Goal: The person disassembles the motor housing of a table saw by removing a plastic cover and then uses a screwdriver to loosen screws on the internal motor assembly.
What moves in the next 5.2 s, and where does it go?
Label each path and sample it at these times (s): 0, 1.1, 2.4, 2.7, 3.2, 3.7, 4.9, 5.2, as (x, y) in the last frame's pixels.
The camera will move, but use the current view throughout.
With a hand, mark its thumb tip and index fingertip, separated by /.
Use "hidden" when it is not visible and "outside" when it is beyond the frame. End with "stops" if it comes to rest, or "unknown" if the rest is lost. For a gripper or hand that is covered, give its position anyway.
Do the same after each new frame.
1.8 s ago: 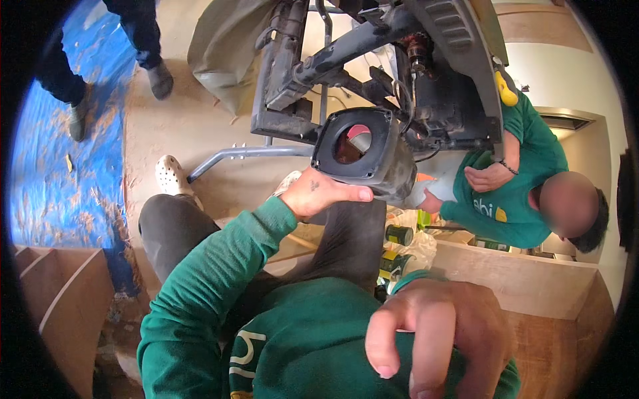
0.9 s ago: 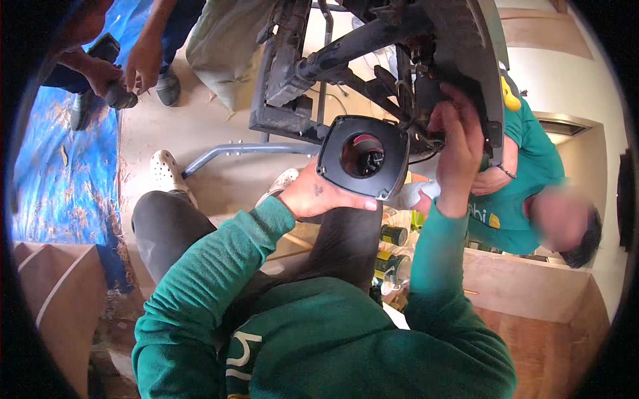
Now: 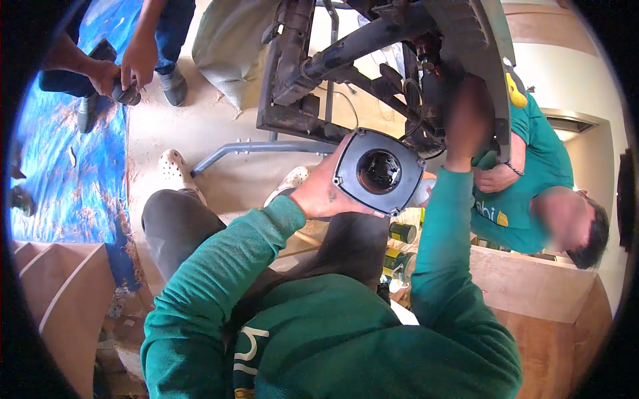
black plastic motor housing: (378, 172) (384, 178) (385, 177) (384, 176) (386, 176) (387, 177) (404, 175) (401, 171)
left hand: (375, 219)/(370, 142) (375, 218)/(372, 138) (376, 216)/(370, 135) (377, 216)/(367, 134) (377, 211)/(371, 137) (382, 216)/(374, 139) (398, 210)/(386, 137) (391, 204)/(387, 133)
right hand: (458, 85)/(462, 81) (456, 81)/(432, 86) (457, 84)/(435, 88) (459, 84)/(435, 88) (460, 86)/(437, 89) (457, 91)/(436, 90) (454, 109)/(444, 103) (477, 94)/(474, 88)

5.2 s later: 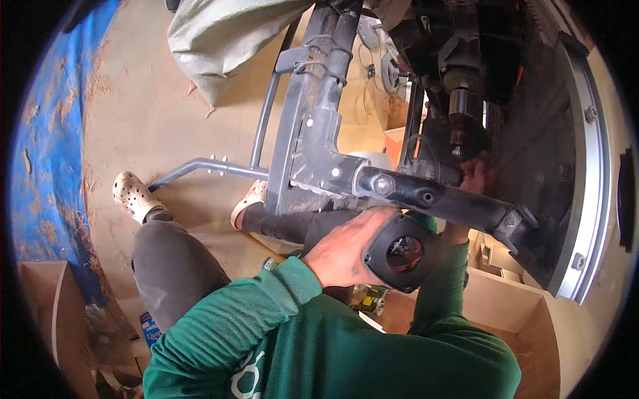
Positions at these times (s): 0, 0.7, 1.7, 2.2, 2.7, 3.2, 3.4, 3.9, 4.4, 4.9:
right hand: (479, 164)/(477, 154) (475, 138)/(482, 124) (477, 119)/(482, 105) (457, 122)/(445, 134) (475, 127)/(446, 125) (469, 127)/(445, 126) (472, 126)/(441, 123) (467, 130)/(449, 130) (476, 132)/(444, 128) (468, 131)/(449, 136)

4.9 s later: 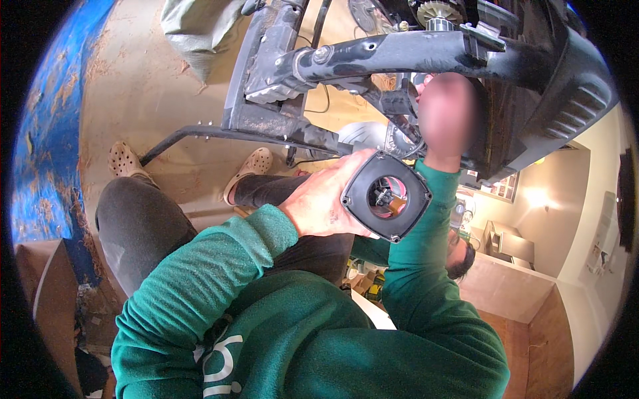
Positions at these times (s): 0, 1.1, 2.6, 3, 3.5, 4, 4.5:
right hand: (455, 66)/(436, 75) (461, 69)/(432, 68) (457, 69)/(432, 71) (463, 72)/(425, 66) (470, 70)/(431, 70) (458, 67)/(431, 69) (458, 66)/(432, 69)

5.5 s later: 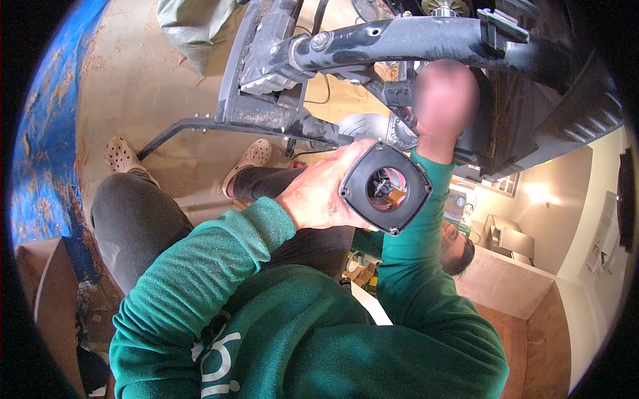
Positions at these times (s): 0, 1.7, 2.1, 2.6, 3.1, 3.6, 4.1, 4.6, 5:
right hand: (471, 62)/(436, 61) (469, 59)/(439, 60) (462, 63)/(449, 56) (471, 69)/(447, 57) (466, 65)/(450, 58) (471, 70)/(448, 58) (473, 71)/(436, 57) stops

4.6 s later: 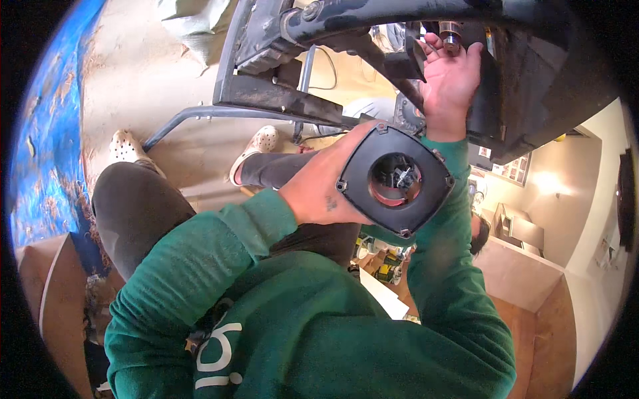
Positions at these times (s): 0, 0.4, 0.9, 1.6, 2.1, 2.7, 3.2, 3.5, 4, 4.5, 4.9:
black plastic motor housing: (394, 180) (394, 177) (398, 159) (399, 159) (396, 167) (400, 172) (404, 173) (404, 171) (395, 173) (396, 171) (401, 169)
left hand: (377, 222)/(384, 124) (377, 214)/(387, 120) (390, 218)/(386, 113) (392, 226)/(391, 133) (384, 226)/(385, 122) (387, 232)/(393, 113) (390, 226)/(391, 111) (391, 215)/(394, 107) (383, 200)/(397, 113) (378, 203)/(402, 119) (375, 202)/(406, 119)
right hand: (482, 48)/(443, 36) (485, 48)/(444, 33) (510, 113)/(465, 73) (491, 185)/(441, 129) (479, 194)/(434, 135) (476, 196)/(434, 140) (496, 193)/(437, 143) (496, 185)/(436, 141) (491, 206)/(433, 153) (498, 187)/(438, 160) (496, 172)/(439, 151)

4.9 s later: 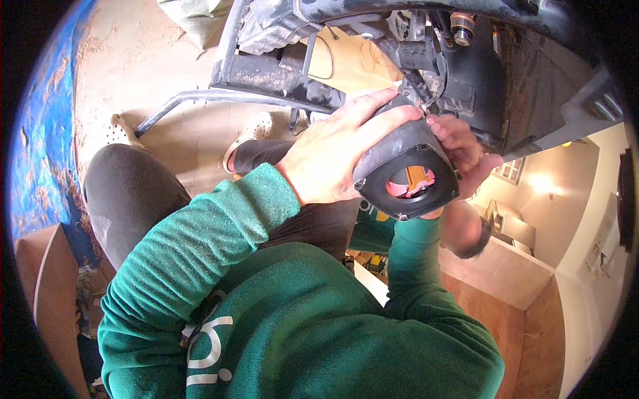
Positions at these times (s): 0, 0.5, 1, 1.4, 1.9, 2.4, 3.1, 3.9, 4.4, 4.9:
black plastic motor housing: (404, 162) (395, 161) (395, 163) (395, 155) (402, 151) (402, 149) (406, 148) (403, 162) (401, 155) (395, 153)
left hand: (376, 194)/(412, 110) (374, 194)/(412, 112) (381, 184)/(384, 98) (387, 184)/(393, 100) (390, 177)/(391, 101) (390, 178)/(392, 111) (386, 183)/(388, 102) (381, 184)/(388, 99) (369, 165)/(389, 90) (371, 169)/(384, 94)
right hand: (499, 170)/(444, 145) (503, 195)/(436, 151) (502, 144)/(427, 132) (507, 107)/(429, 112) (514, 98)/(434, 98) (511, 95)/(431, 97) (503, 89)/(437, 98) (494, 110)/(437, 118) (487, 105)/(437, 116) (476, 104)/(433, 114)

